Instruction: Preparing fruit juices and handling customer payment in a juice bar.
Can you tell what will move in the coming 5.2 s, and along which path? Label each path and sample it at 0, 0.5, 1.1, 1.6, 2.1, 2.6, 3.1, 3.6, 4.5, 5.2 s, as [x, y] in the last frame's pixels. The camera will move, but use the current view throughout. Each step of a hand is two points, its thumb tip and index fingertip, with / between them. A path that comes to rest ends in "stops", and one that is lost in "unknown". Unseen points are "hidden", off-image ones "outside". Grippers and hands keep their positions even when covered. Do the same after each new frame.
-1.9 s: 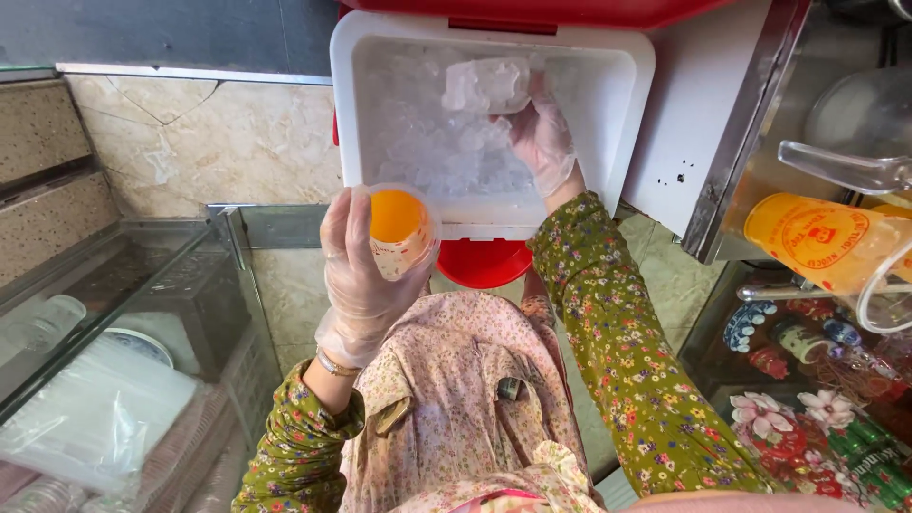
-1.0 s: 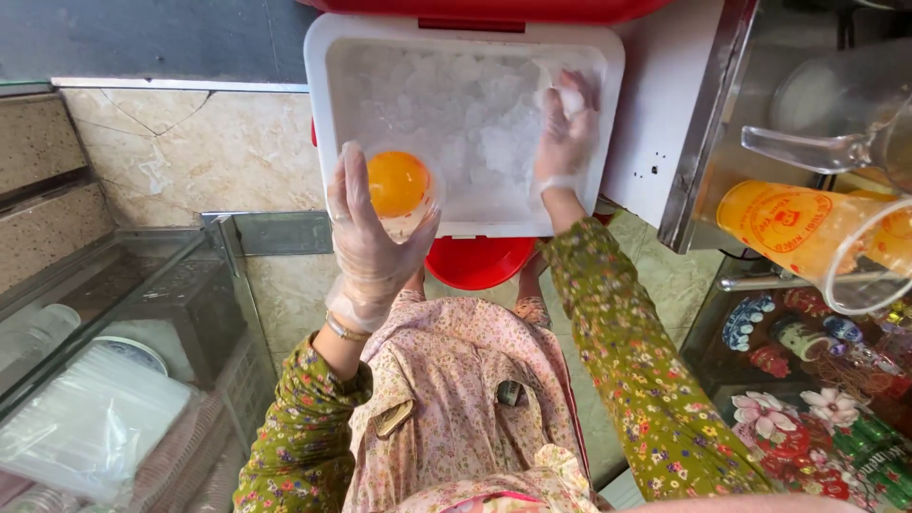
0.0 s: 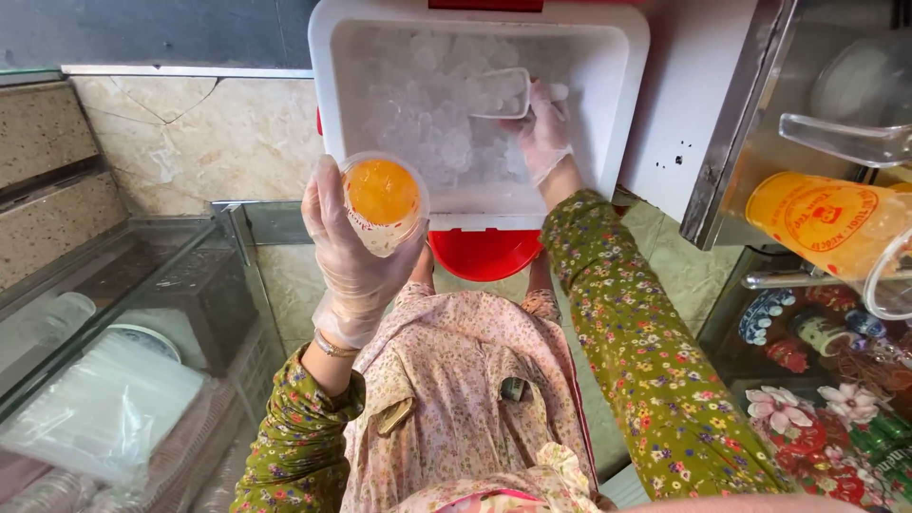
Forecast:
clear plastic cup of orange juice: [382, 201] [380, 207] [762, 474] outside [491, 324] [407, 256] [420, 240] [541, 326] outside outside
white plastic ice scoop: [503, 94] [466, 96] outside [895, 430] [584, 218] [537, 87] [523, 93] [672, 322] outside outside
left hand: [416, 216]/[327, 167] [418, 219]/[325, 173] [781, 498]/outside outside [541, 333]/[493, 333] [439, 264]/[360, 213] [457, 262]/[385, 204] [578, 348]/[561, 307] outside outside
right hand: [532, 77]/[517, 75] [525, 71]/[491, 62] outside outside [590, 237]/[597, 212] [542, 74]/[544, 66] [575, 76]/[561, 74] [777, 351]/[750, 274] outside outside

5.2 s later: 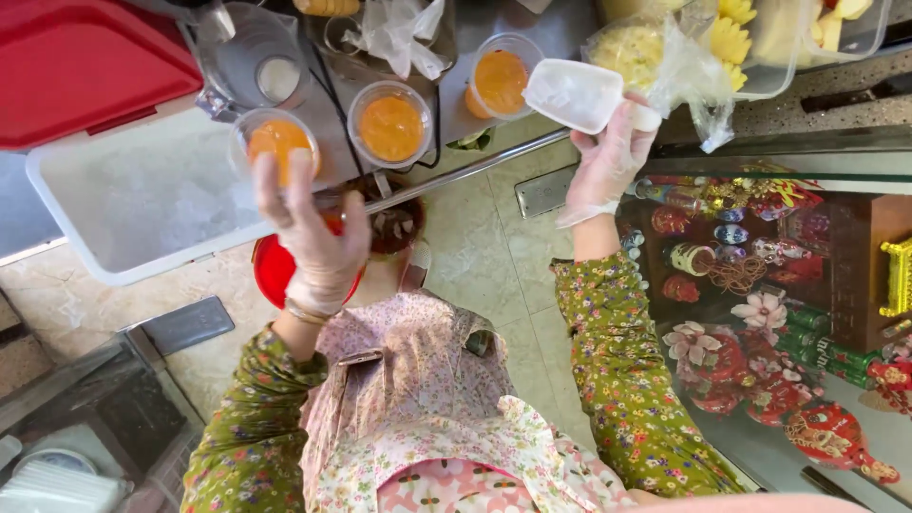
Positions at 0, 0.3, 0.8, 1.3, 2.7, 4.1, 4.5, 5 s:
white plastic ice scoop: [580, 97] [585, 98] [306, 184] [176, 189] hidden hidden hidden hidden
plastic bag of pineapple slices: [644, 60] [644, 60] [644, 60] [644, 60] [646, 69] [587, 112] [577, 109] [616, 119]
left hand: [361, 195]/[318, 154] [247, 171]/[216, 138] [211, 205]/[170, 165] outside [710, 59]/outside [704, 35]/[684, 36] [683, 11]/[672, 45] [678, 17]/[667, 41]
right hand: [633, 108]/[635, 94] [631, 116]/[624, 99] [352, 193]/[370, 167] [200, 239]/[247, 218] [740, 24]/[755, 6] outside [670, 117]/[685, 87] [736, 135]/[722, 135]

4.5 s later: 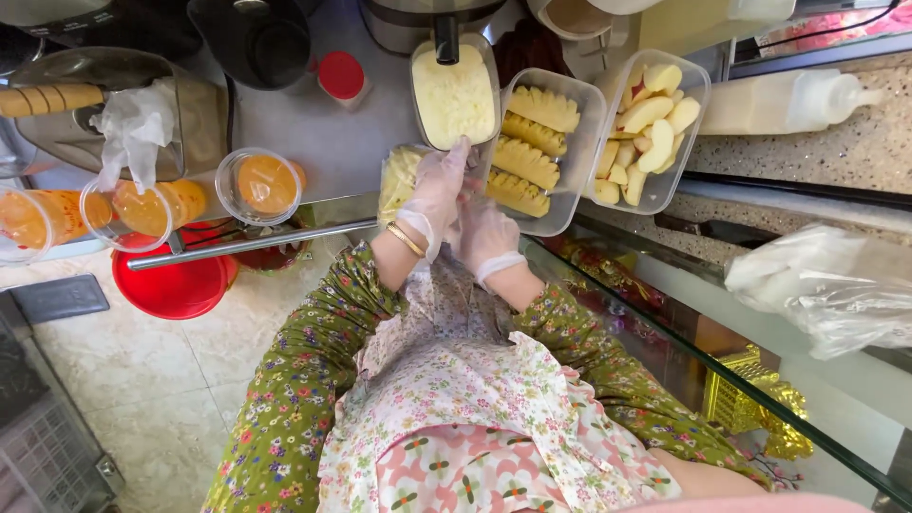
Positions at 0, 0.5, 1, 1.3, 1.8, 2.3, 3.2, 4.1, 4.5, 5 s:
plastic bag of pineapple slices: [413, 188] [418, 221] [460, 297] [442, 209] [366, 143] [344, 145] stops
square juicer pitcher of yellow juice: [455, 94] [448, 108] [407, 146] [372, 217] [237, 342] [90, 361] outside outside outside outside
left hand: [466, 142]/[470, 163] [449, 150]/[454, 163] [403, 185]/[403, 188] [367, 251]/[369, 247] [268, 368]/[274, 352] [138, 386]/[140, 369] [15, 408]/[16, 408] outside outside outside
right hand: [444, 234]/[469, 207] [458, 279]/[449, 274] [509, 293]/[504, 312] [534, 184]/[522, 211] [340, 134]/[349, 100] [70, 85]/[84, 82] outside outside outside outside

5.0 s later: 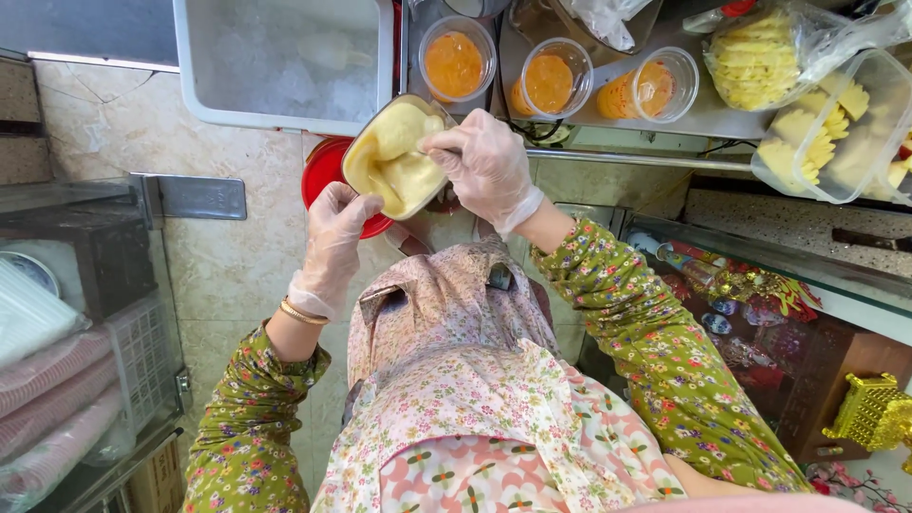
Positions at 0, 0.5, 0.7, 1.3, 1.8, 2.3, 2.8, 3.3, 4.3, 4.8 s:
square juicer pitcher of yellow juice: [400, 157] [395, 147] [397, 147] [397, 150] [394, 133] [399, 125] [396, 115] [398, 105] stops
long metal spoon: [416, 152] [407, 150] [410, 152] [409, 108] [410, 134] [522, 52] [506, 83] [511, 81] [517, 76] [521, 75]
left hand: [373, 198]/[364, 198] [370, 188]/[362, 189] [373, 188]/[363, 190] [368, 193]/[359, 192] [370, 181]/[360, 181] [372, 173]/[363, 176] [370, 157]/[359, 158] [369, 147]/[359, 152] stops
right hand: [429, 154]/[431, 150] [418, 158]/[423, 152] [414, 158]/[419, 152] [430, 116]/[431, 106] [418, 150]/[418, 145] [565, 91]/[572, 87] [553, 86]/[546, 81] [548, 85]/[538, 83] [547, 77]/[541, 75] [549, 74]/[540, 76]

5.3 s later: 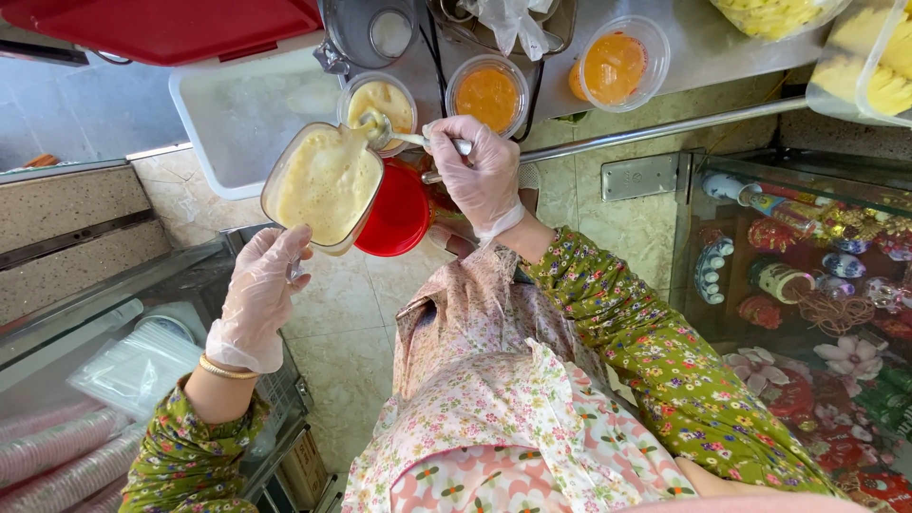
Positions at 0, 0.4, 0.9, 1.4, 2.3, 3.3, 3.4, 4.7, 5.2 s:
square juicer pitcher of yellow juice: [323, 185] [322, 185] [322, 184] [322, 184] [333, 219] [465, 221] [460, 215] [439, 191] [439, 191]
long metal spoon: [409, 138] [407, 140] [406, 140] [405, 140] [331, 246] [490, 228] [476, 214] [530, 115] [531, 118]
left hand: [298, 231]/[296, 240] [299, 230]/[295, 238] [298, 229]/[292, 237] [298, 229]/[295, 236] [310, 269]/[308, 265] [456, 269]/[449, 273] [456, 269]/[449, 273] [432, 243]/[425, 249] [431, 241]/[425, 250]
right hand: [435, 131]/[430, 131] [430, 138]/[428, 135] [430, 138]/[427, 135] [429, 139]/[428, 138] [408, 236]/[399, 234] [491, 227]/[494, 221] [488, 230]/[493, 222] [578, 104]/[564, 103] [574, 108]/[561, 108]

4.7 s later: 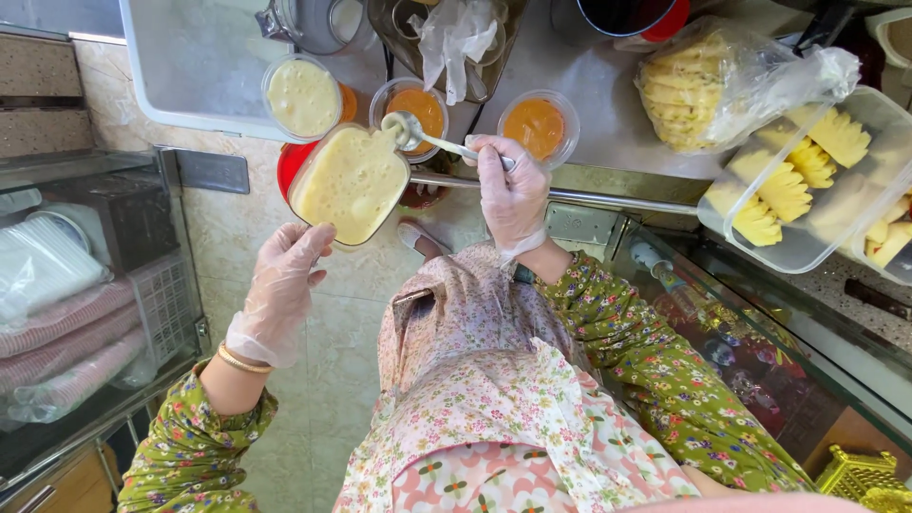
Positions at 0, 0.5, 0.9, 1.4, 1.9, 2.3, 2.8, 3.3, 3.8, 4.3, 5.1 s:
square juicer pitcher of yellow juice: [349, 184] [348, 184] [349, 183] [351, 182] [350, 181] [351, 181] [353, 180] [353, 180] [354, 179] [353, 191] [405, 254]
long metal spoon: [443, 144] [440, 147] [439, 148] [439, 149] [438, 148] [438, 149] [436, 147] [436, 148] [439, 149] [481, 128] [408, 280]
left hand: [325, 232]/[320, 234] [323, 229]/[320, 235] [322, 228]/[319, 235] [322, 229]/[318, 236] [319, 228]/[318, 236] [321, 233]/[317, 232] [319, 236]/[317, 234] [320, 237]/[317, 233] [323, 234]/[320, 232] [330, 240]/[329, 239] [382, 287]/[380, 282]
right hand: [487, 149]/[476, 143] [480, 151]/[470, 147] [472, 153]/[464, 150] [466, 157]/[462, 153] [464, 159]/[461, 153] [464, 158]/[461, 153] [463, 160]/[460, 155] [463, 160]/[461, 154] [467, 161]/[466, 153] [558, 135]/[547, 131] [412, 274]/[414, 266]

